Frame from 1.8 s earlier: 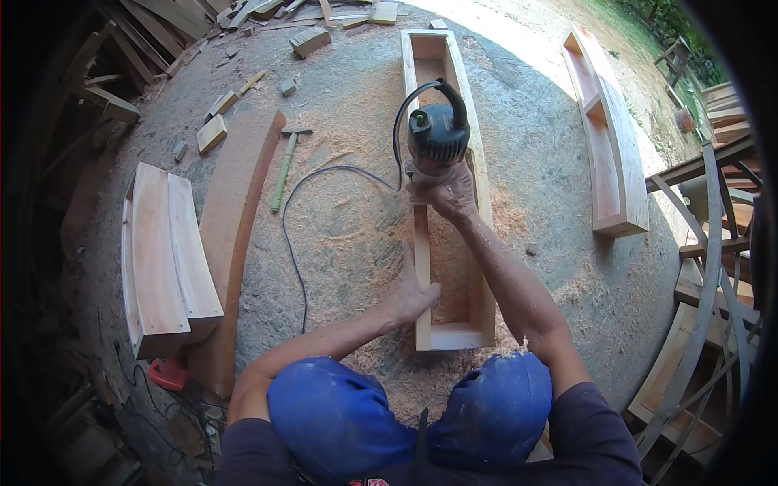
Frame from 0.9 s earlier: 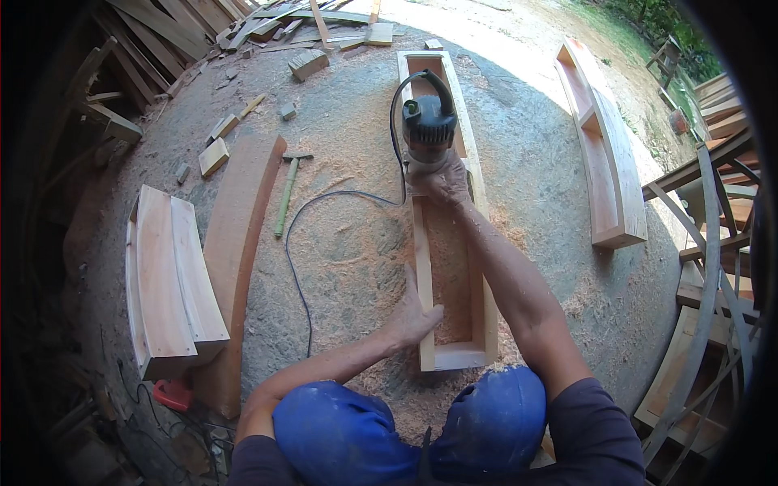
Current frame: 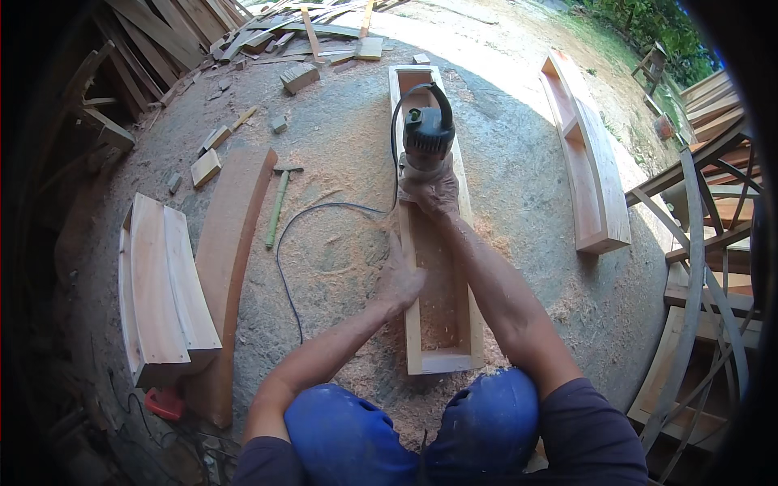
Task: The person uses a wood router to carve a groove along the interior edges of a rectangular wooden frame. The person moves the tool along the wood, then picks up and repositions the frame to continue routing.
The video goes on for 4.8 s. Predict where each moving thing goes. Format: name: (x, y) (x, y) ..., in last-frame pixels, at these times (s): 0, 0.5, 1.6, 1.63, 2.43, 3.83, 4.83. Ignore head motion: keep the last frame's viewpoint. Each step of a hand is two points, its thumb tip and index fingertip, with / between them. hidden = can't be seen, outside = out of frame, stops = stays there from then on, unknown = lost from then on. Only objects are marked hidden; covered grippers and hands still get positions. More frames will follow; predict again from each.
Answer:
corded wood router: (427, 139) (446, 144) (470, 145) (468, 143) (451, 161) (432, 217) (430, 309)
long rectangular wooden frame with center divider: (436, 216) (429, 215) (434, 212) (431, 210) (430, 194) stops
left hand: (419, 272)/(386, 234) (414, 271)/(385, 234) (417, 271)/(387, 235) (417, 271)/(387, 236) (415, 274)/(384, 239) (416, 274)/(421, 226) (412, 346)/(400, 295)
right hand: (399, 180)/(422, 156) (416, 178)/(440, 154) (435, 177)/(462, 154) (435, 177)/(462, 154) (416, 203)/(434, 156) (399, 262)/(417, 214) (399, 331)/(409, 292)

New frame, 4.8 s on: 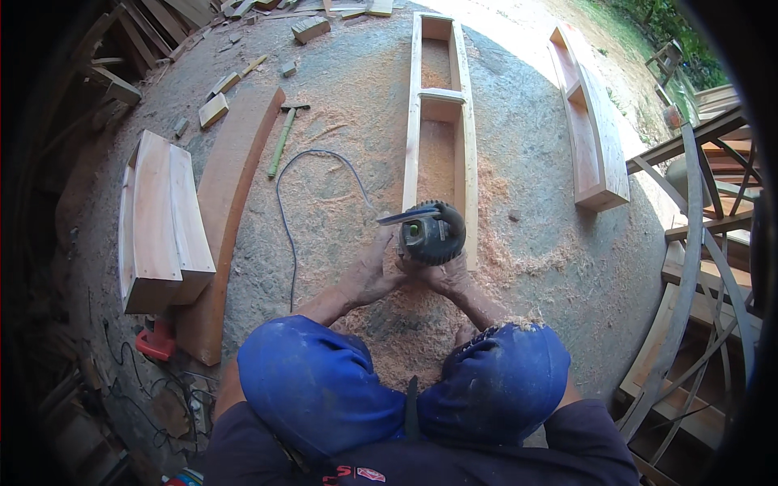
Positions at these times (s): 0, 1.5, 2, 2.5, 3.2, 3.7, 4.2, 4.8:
corded wood router: (430, 236) (439, 157) (438, 135) (439, 93) (455, 88) (592, 205) (627, 249) (626, 251)
long rectangular wooden frame with center divider: (440, 131) (440, 131) (440, 131) (440, 131) (440, 131) (440, 131) (447, 120) (394, 110)
left hand: (410, 275)/(400, 221) (408, 283)/(380, 233) (409, 283)/(380, 233) (409, 283)/(383, 233) (372, 173)/(358, 153) (402, 275)/(414, 252) (455, 265)/(445, 206) (352, 244)/(325, 193)
right hand: (398, 257)/(410, 215) (403, 199)/(415, 169) (401, 178)/(419, 142) (404, 135)/(424, 101) (418, 119)/(440, 88) (537, 181)/(578, 160) (582, 216)/(622, 203) (579, 222)/(617, 205)

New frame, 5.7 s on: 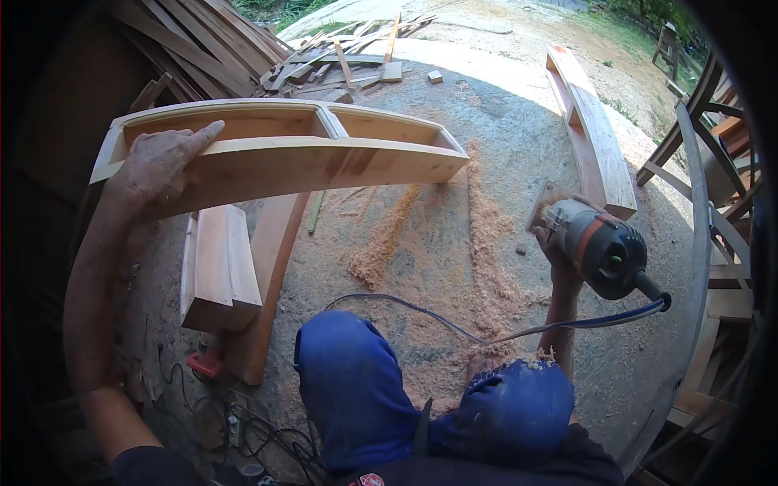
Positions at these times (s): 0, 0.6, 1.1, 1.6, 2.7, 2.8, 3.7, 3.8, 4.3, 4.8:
corded wood router: (593, 245) (603, 248) (618, 262) (625, 284) (649, 297) (643, 289) (541, 169) (501, 168) (501, 156) (482, 157)
long rectangular wooden frame with center divider: (298, 148) (371, 90) (428, 89) (402, 92) (462, 217) (460, 222) (455, 210) stops
left hand: (181, 177)/(211, 123) (220, 29)/outside (438, 139)/(366, 107) (396, 102)/(381, 87) (439, 210)/(428, 195) (441, 215)/(419, 187) (392, 228)/(390, 279) (380, 241)/(395, 293) (446, 260)/(435, 225) (467, 207)/(462, 167)
right hand: (536, 230)/(572, 201) (542, 233)/(580, 205) (563, 236)/(604, 212) (572, 256)/(620, 229) (581, 280)/(648, 246) (575, 279)/(638, 238) (491, 202)/(507, 185) (461, 197)/(476, 177) (468, 190)/(481, 170) (455, 193)/(475, 163)

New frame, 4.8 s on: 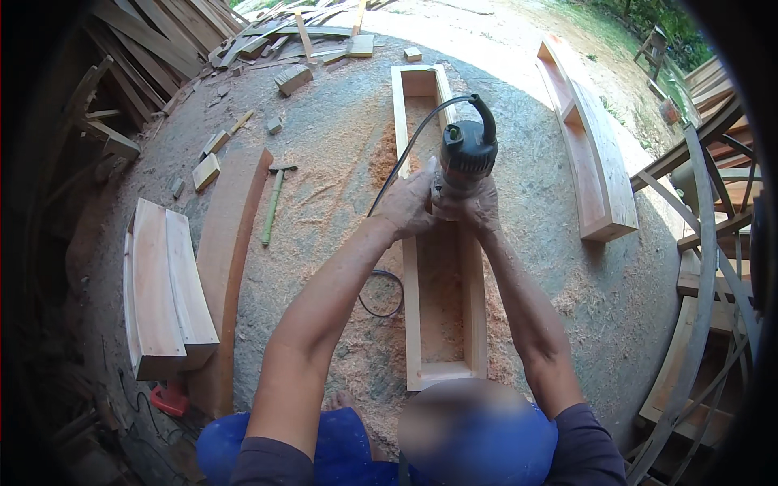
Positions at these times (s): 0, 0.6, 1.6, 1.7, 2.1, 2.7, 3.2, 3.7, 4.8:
corded wood router: (467, 157) (468, 154) (430, 148) (424, 146) (411, 149) (417, 190) (428, 289) (430, 355) (450, 362)
left hand: (446, 219)/(440, 166) (446, 211)/(443, 172) (431, 210)/(428, 174) (429, 211)/(427, 174) (409, 217)/(405, 176) (416, 259)/(411, 221) (421, 330)/(418, 288) (414, 378)/(417, 337) (423, 400)/(417, 359)
right hand: (431, 200)/(455, 162) (435, 194)/(457, 159) (406, 192)/(426, 160) (402, 194)/(421, 161) (391, 204)/(408, 164) (395, 244)/(413, 197) (396, 321)/(409, 267) (400, 382)/(409, 340) (411, 359)/(415, 319)

